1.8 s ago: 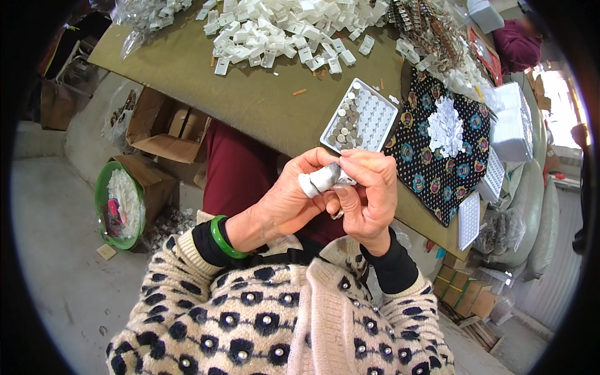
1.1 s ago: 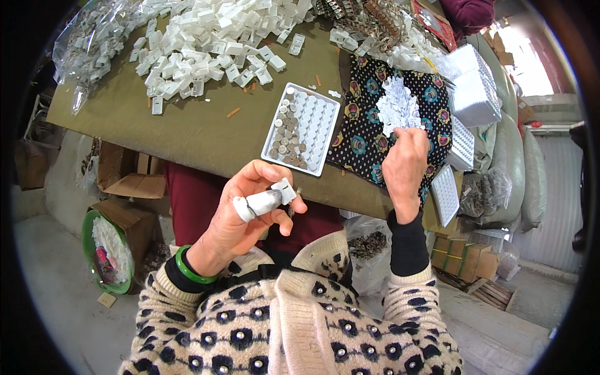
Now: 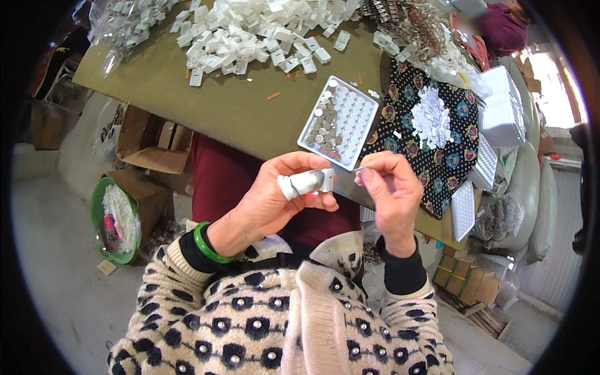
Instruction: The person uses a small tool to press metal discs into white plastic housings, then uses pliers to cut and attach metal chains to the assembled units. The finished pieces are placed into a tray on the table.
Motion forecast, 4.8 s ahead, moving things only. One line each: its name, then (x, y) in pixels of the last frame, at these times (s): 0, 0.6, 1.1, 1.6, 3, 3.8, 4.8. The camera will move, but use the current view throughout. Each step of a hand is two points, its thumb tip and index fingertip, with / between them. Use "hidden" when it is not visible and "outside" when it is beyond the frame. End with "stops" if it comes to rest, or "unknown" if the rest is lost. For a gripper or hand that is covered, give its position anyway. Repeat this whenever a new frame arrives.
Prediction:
white plastic housing with wire coil: (326, 180) (325, 180) (324, 188) (299, 150) hidden hidden (285, 160)
small wire coil with metal contact: hidden hidden hidden hidden (377, 56) (323, 138) (327, 156)
small white plastic tab: (360, 170) (333, 175) hidden hidden hidden hidden hidden
left hand: (311, 172)/(324, 163) (311, 171)/(325, 164) (318, 180)/(326, 171) (294, 149)/(301, 139) (291, 154)/(302, 145) (284, 120)/(296, 105) (311, 161)/(313, 152)
right hand: (366, 171)/(368, 169) (335, 178)/(341, 177) (337, 191)/(338, 188) (411, 56)/(422, 51) (391, 52)/(382, 63) (332, 140)/(334, 124) (331, 155)/(329, 147)

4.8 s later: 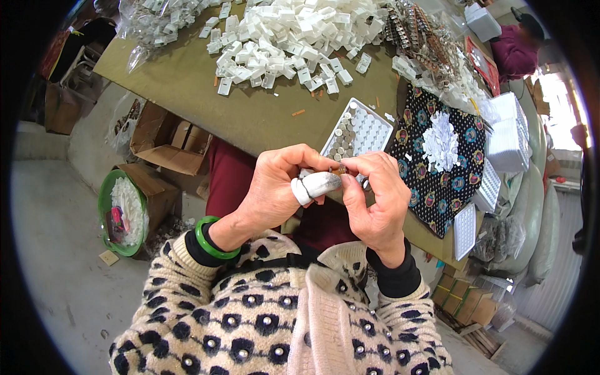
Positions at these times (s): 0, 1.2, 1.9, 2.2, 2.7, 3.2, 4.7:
white hinged plastic housing: (225, 86) (225, 86) (225, 86) (225, 86) (263, 113) (321, 157) (334, 158)
small wire coil with metal contact: (345, 174) (354, 187) (322, 200) (342, 183) (336, 174) (335, 181) (352, 177)
left hand: (330, 178)/(332, 169) (324, 175)/(323, 183) (295, 179)/(312, 193) (265, 129)/(261, 114) (223, 68)/(219, 67) (319, 178)/(314, 174) (320, 173)/(328, 151)
right hand: (349, 174)/(348, 166) (349, 184)/(347, 180) (326, 203)/(327, 196) (342, 190)/(346, 184) (338, 179)/(340, 173) (333, 185)/(339, 181) (356, 180)/(359, 173)

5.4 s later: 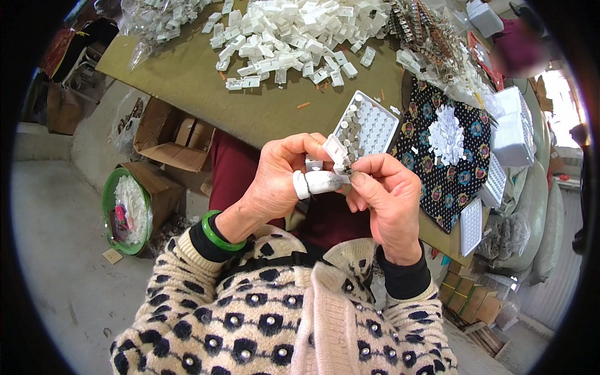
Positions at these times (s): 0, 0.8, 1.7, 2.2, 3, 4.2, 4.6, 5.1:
white plastic housing with wire coil: (314, 164) (305, 164) (304, 180) (303, 180) (301, 185) (306, 176) (308, 169) (306, 175)
white hinged plastic housing: (337, 157) (333, 152) (322, 150) (318, 150) (335, 167) (327, 175) (337, 161) (338, 165)
small wire coil with metal contact: (349, 174) (338, 170) (345, 175) (335, 176) hidden (324, 204) (318, 201) (318, 206)
small silver metal disc: hidden hidden hidden hidden hidden (358, 159) (359, 155) (337, 172)
left hand: (335, 181)/(329, 163) (330, 168)/(327, 153) (312, 154)/(324, 147) (308, 150)/(320, 140) (327, 190)/(329, 173) (326, 182)/(323, 177) (328, 176)/(334, 158) (333, 182)/(334, 164)
right hand: (354, 177)/(353, 172) (345, 182)/(336, 174) (344, 172)/(347, 172) (336, 176)/(345, 175) (333, 176)/(332, 170) (361, 165)/(363, 157) (363, 158)/(366, 153) (349, 183)/(346, 172)

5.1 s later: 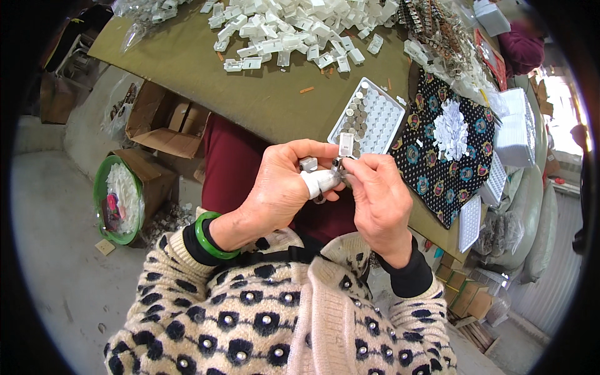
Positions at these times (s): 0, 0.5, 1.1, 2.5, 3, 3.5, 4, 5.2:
white hinged plastic housing: (343, 155) (347, 159) (350, 153) (352, 159) (358, 168) (360, 171) (355, 182) (352, 176)
small wire coil with metal contact: (320, 198) (322, 202) (344, 198) (337, 201) (341, 213) (342, 212) (334, 212) hidden
small silver metal disc: (341, 162) (341, 169) (349, 164) hidden (355, 182) (357, 180) hidden hidden
small silver metal disc: hidden hidden (365, 157) (349, 166) (356, 175) (358, 173) hidden hidden
left hand: (337, 173)/(338, 154) (339, 177)/(339, 161) (335, 161)/(350, 145) (334, 164)/(341, 157) (346, 176)/(351, 167) (342, 170)/(350, 164) (344, 169)/(344, 169) (337, 167)/(353, 157)
right hand: (354, 175)/(352, 163) (354, 176)/(355, 166) (371, 163)/(374, 155) (354, 173)/(360, 167) (364, 168)/(366, 136) (368, 165)/(375, 157) (343, 184)/(356, 163) (385, 174)/(383, 169)

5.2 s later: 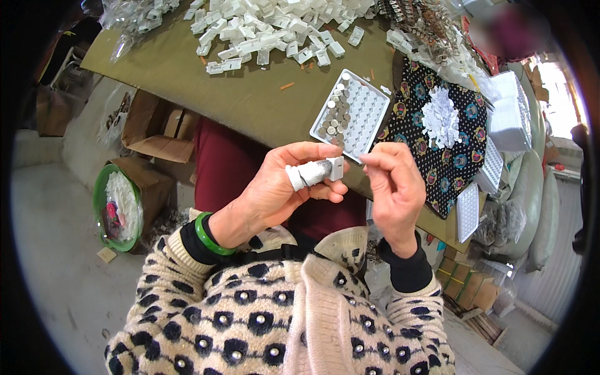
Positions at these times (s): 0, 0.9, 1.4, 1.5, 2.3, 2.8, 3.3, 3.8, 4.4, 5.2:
white hinged plastic housing: (336, 168) (336, 176) (322, 170) hidden hidden hidden hidden hidden hidden hidden
small white plastic tab: (363, 157) (345, 176) hidden hidden hidden hidden hidden hidden hidden hidden
yellow-handled cutters: (475, 83) (475, 83) (475, 83) (475, 83) (475, 83) (475, 83) (475, 83) (475, 83) (477, 75) (449, 130)
left hand: (320, 159)/(337, 148) (325, 166)/(335, 162) (317, 159)/(318, 154) (300, 141)/(305, 139) outside outside (304, 128)/(316, 118) (304, 120)/(310, 102) (350, 112)/(372, 101) (407, 135)/(441, 117)
right hand: (371, 164)/(368, 158) (352, 176)/(358, 175) (360, 142)/(362, 138) (387, 89)/(388, 91) (415, 117)/(417, 114) (425, 189)/(429, 189) (465, 192)/(463, 193) (471, 89)/(470, 87) (475, 83)/(477, 82) (441, 147)/(434, 135)

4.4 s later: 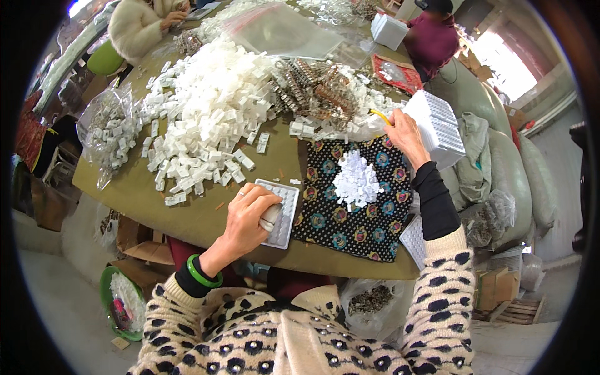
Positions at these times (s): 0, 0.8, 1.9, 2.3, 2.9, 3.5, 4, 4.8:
yellow-handled cutters: (382, 118) (326, 208) (343, 252) (347, 256) (341, 254) (330, 197) (334, 196) (296, 165)
copper-colored strip of wire coils: hidden hidden (297, 85) (291, 79) (294, 58) (297, 131) (267, 129) (273, 139)
left hand: (267, 212)/(276, 201) (310, 217)/(328, 193) (275, 102)/(281, 99) (266, 73)/(280, 70) (269, 44)/(272, 46) (280, 119)/(282, 120) (252, 122)/(254, 120) (262, 129)/(250, 118)
right hand: (389, 124)/(392, 121) (338, 217)/(330, 208) (343, 252)/(329, 250) (344, 255)/(332, 251) (340, 254)/(328, 251) (328, 197)/(318, 197) (335, 192)/(325, 191) (283, 170)/(286, 162)

